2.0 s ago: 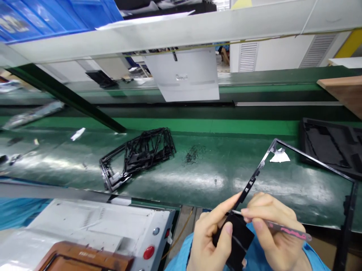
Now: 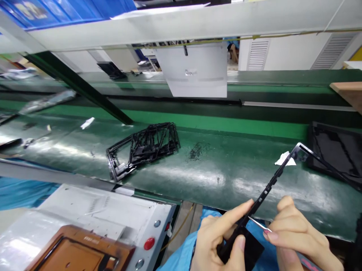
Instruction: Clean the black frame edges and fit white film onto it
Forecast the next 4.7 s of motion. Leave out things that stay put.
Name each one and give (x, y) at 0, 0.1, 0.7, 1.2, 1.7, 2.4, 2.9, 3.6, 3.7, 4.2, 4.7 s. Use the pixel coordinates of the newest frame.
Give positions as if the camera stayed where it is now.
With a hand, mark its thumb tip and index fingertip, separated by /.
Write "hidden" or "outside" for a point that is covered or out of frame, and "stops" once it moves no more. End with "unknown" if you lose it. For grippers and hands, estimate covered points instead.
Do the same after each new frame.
black plastic tablet frame: hidden hidden (296, 219) (297, 219) (299, 222) (295, 220) (294, 221) (293, 227) (294, 227) (292, 225) (287, 218)
pink-handled metal tweezers: hidden (287, 249) (285, 244) (283, 246) (287, 238) (285, 232) (286, 219) (289, 219) (284, 220) (279, 223) (282, 221)

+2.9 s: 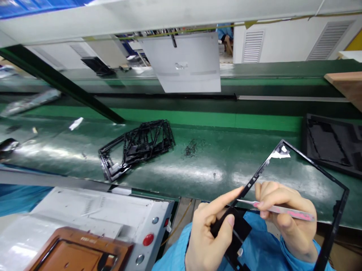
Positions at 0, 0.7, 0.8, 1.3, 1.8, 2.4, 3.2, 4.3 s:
pink-handled metal tweezers: (276, 209) (279, 209) (274, 210) (269, 214) (272, 211) (263, 209) (254, 215) (262, 218)
left hand: (233, 211)/(237, 190) (234, 210)/(243, 189) (234, 209)/(242, 188) (235, 210)/(243, 187) (235, 210)/(242, 186) (235, 211)/(241, 187) (243, 221)/(248, 190) (244, 226)/(251, 191)
right hand: (279, 223)/(259, 213) (263, 207)/(251, 207) (262, 210)/(249, 211) (255, 213)/(247, 216) (260, 216)/(249, 221) (258, 212)/(246, 218) (248, 219)/(236, 224) (255, 223)/(243, 225)

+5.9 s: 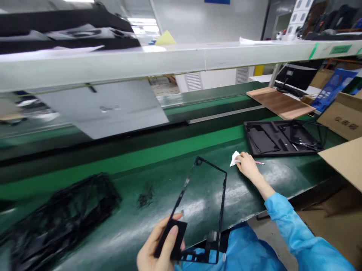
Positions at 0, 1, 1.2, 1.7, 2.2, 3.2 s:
black plastic tablet frame: (196, 215) (219, 255) (219, 259) (223, 266) (223, 267) outside
small white wiping cloth: (235, 158) (187, 223) (191, 228) (175, 245) (182, 237) (195, 238)
left hand: (177, 221)/(176, 219) (184, 238)/(194, 235) (186, 238)/(198, 238) (195, 243)/(205, 246) (198, 242)/(209, 248) (188, 256)/(203, 253)
right hand: (238, 161)/(238, 160) (196, 218)/(196, 219) (198, 219)/(200, 222) (181, 247)/(200, 234) (182, 243)/(204, 230) (210, 237)/(206, 240)

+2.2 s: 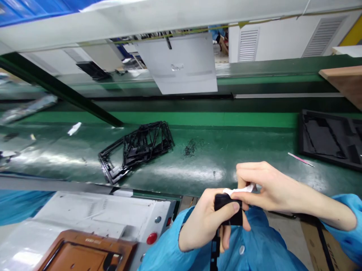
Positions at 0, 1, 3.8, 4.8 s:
black plastic tablet frame: (263, 233) (260, 240) (257, 236) (251, 222)
small white wiping cloth: (238, 190) (249, 198) (214, 201) (246, 161)
left hand: (245, 202)/(246, 211) (235, 207)/(240, 212) (204, 179)/(247, 205) (238, 212)/(221, 163)
right hand: (232, 196)/(249, 195) (256, 204)/(252, 204) (219, 190)/(222, 193) (244, 155)/(248, 159)

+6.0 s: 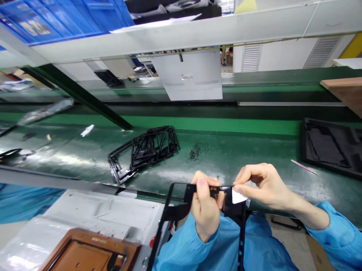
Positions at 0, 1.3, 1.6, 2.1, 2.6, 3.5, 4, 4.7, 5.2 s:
black plastic tablet frame: (201, 230) (202, 222) (202, 218) (212, 225) (210, 230) (208, 230) (195, 233) (190, 239) (200, 234)
small white wiping cloth: (239, 196) (244, 192) (246, 197) (244, 200) (245, 192) hidden hidden (224, 208) (235, 208)
left hand: (205, 176)/(216, 188) (198, 178)/(205, 165) (179, 187)/(188, 171) (190, 196)/(210, 185) (207, 191)/(228, 188) (182, 183)/(191, 183) (181, 188)/(191, 189) (190, 183)/(198, 187) (193, 182)/(189, 168)
right hand: (235, 191)/(237, 191) (240, 182)/(245, 185) (244, 191)/(236, 178) (236, 193)/(231, 190) (238, 181)/(237, 181) unknown

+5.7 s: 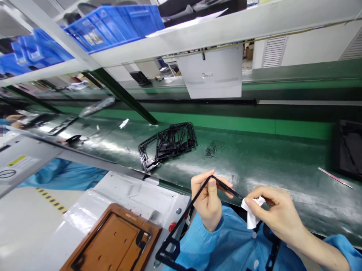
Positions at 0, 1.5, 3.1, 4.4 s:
black plastic tablet frame: (219, 235) (235, 237) (263, 233) (256, 225)
small white wiping cloth: (252, 210) (244, 191) (244, 182) (271, 169)
left hand: (210, 179)/(212, 174) (232, 179)/(233, 177) (252, 188)/(245, 173) (238, 185)/(234, 182)
right hand: (246, 200)/(247, 207) (241, 182)/(251, 191) (232, 173)/(239, 178) (257, 154)/(272, 165)

